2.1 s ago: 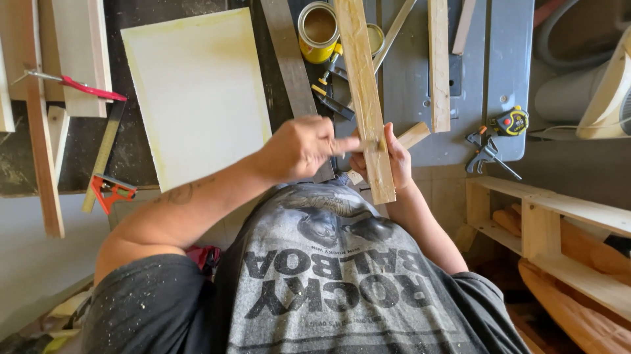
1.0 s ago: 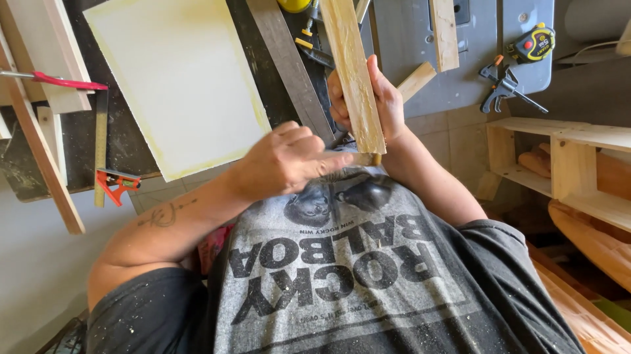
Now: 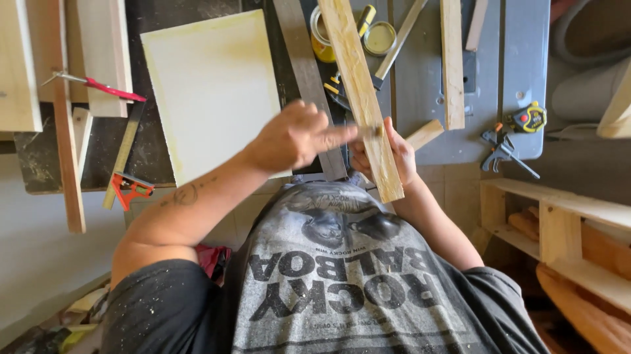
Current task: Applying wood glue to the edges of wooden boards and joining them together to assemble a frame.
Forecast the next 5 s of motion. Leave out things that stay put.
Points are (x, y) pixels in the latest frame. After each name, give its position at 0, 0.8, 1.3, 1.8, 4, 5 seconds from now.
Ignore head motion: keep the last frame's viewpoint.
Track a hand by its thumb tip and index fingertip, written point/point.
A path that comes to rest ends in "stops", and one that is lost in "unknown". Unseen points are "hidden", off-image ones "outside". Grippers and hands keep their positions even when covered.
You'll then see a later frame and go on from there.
flat wooden glue spreader stick: (359, 132) outside outside outside hidden (314, 19)
long pine frame piece: (357, 81) (341, 84) (345, 84) (348, 81) (497, 37) (497, 37)
L-shaped pine frame piece: (453, 54) (453, 54) (453, 54) (453, 54) (447, 49) (533, 58)
left hand: (324, 114)/(344, 113) outside outside outside (298, 30)/(306, 27) (305, 28)/(303, 33)
right hand: (387, 119)/(361, 140) (383, 135)/(359, 151) (386, 141)/(361, 155) (390, 140)/(362, 153) (440, 74)/(461, 66) (517, 111)/(496, 81)

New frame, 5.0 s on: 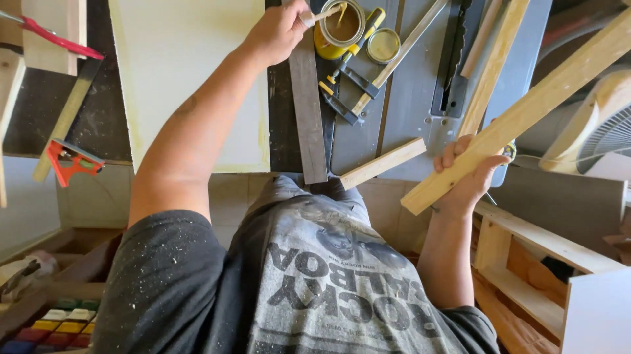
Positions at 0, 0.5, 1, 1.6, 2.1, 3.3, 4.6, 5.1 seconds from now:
flat wooden glue spreader stick: (323, 14) hidden hidden (490, 4) (490, 58) (450, 164) (445, 193) (432, 208)
L-shaped pine frame piece: (527, 110) (489, 89) (475, 99) (484, 113) (483, 113) (469, 116) (463, 137) (463, 141)
right hand: (508, 161)/(491, 123) (480, 143)/(462, 114) (484, 140)/(451, 138) (490, 162)/(455, 154) (492, 163)/(455, 151) (492, 141)/(446, 117) (495, 137)/(448, 123) (498, 134)/(453, 117)

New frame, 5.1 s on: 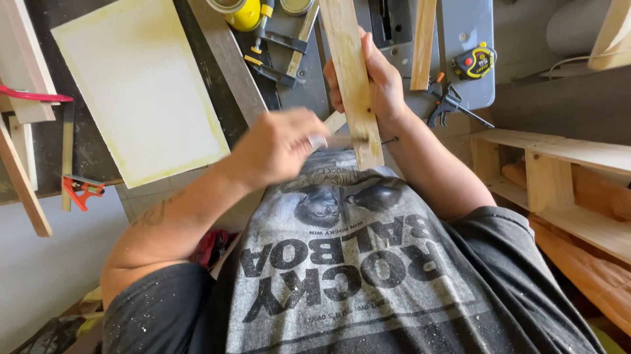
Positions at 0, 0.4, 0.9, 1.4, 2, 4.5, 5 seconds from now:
flat wooden glue spreader stick: (337, 142) (354, 163) (300, 8) outside hidden hidden hidden
L-shaped pine frame piece: (348, 57) (348, 61) (343, 48) (335, 22) (314, 28) (383, 22) (362, 19)
left hand: (316, 129)/(320, 134) (330, 150)/(339, 160) (272, 20)/(279, 29) outside unknown
right hand: (369, 34)/(331, 34) (367, 38)/(334, 44) (368, 53)/(330, 51) (369, 55)/(328, 52) (356, 64)/(315, 66) (411, 36)/(374, 63) (389, 29)/(356, 57)

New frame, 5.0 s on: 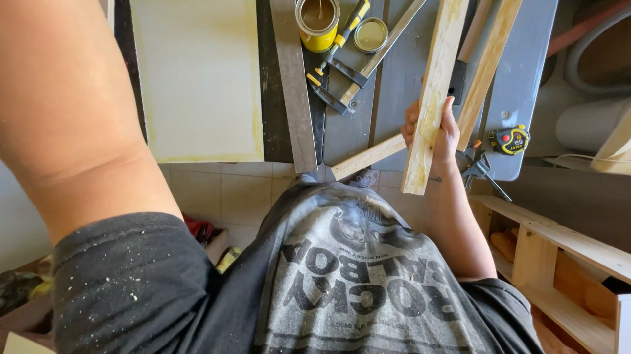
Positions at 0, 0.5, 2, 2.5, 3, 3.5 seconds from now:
flat wooden glue spreader stick: hidden outside (389, 89) (400, 66) (397, 201) (385, 86)
L-shaped pine frame piece: (437, 77) (417, 79) (412, 92) (418, 106) (424, 126) (417, 110)
right hand: (458, 92)/(421, 107) (435, 105)/(398, 93) (433, 119)/(395, 108) (439, 117)/(399, 105) (448, 115)/(416, 110) (437, 117)/(402, 132)

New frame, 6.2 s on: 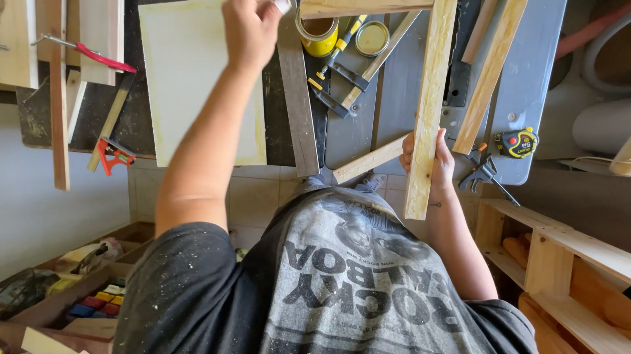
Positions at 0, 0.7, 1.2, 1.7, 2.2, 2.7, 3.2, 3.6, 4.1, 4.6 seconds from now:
flat wooden glue spreader stick: hidden (315, 19) (321, 24) (348, 22) (352, 24) (345, 30) (354, 28) (369, 29) (302, 37) (380, 22)
L-shaped pine frame piece: (430, 103) (423, 105) (431, 113) (436, 119) (439, 120) (435, 118) (438, 118) (433, 117) (428, 117) (416, 118)
right hand: (444, 128)/(414, 116) (436, 135)/(407, 125) (435, 136)/(405, 130) (431, 140)/(404, 149) (433, 140)/(408, 147) (434, 139)/(408, 141) (433, 139)/(410, 143) (433, 136)/(409, 141) (436, 132)/(405, 146) (430, 134)/(400, 136)

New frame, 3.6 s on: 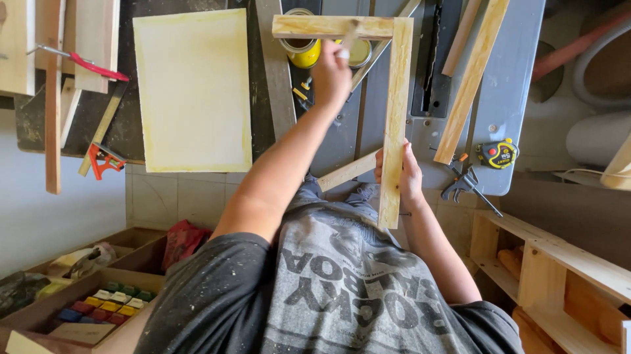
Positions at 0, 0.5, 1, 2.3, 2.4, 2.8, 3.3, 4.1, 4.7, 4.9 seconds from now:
flat wooden glue spreader stick: (348, 39) (284, 47) (359, 33) (254, 77) (253, 83) (256, 73) (299, 37) (280, 36) (282, 27) (278, 16)
L-shaped pine frame piece: (396, 121) (392, 121) (380, 122) (383, 79) (382, 85) (370, 50) stops
short pine board: (353, 170) (353, 170) (353, 170) (353, 170) (353, 170) (353, 170) (353, 174) (403, 159) (348, 153) (379, 132)
left hand: (336, 55)/(339, 56) (281, 58)/(284, 59) (348, 45)/(348, 44) (250, 92)/(249, 88) (248, 94)/(247, 91) (247, 82)/(249, 80) (291, 36)/(295, 28) (276, 45)/(276, 38) (277, 36)/(283, 38) (268, 24)/(277, 34)
right hand: (409, 142)/(386, 147) (412, 139)/(383, 152) (405, 140)/(379, 142) (414, 74)/(389, 87) (409, 72)/(387, 84) (407, 97)/(419, 88) (386, 176)/(378, 161) (449, 146)/(456, 132) (370, 154)/(346, 147) (398, 131)/(370, 126)

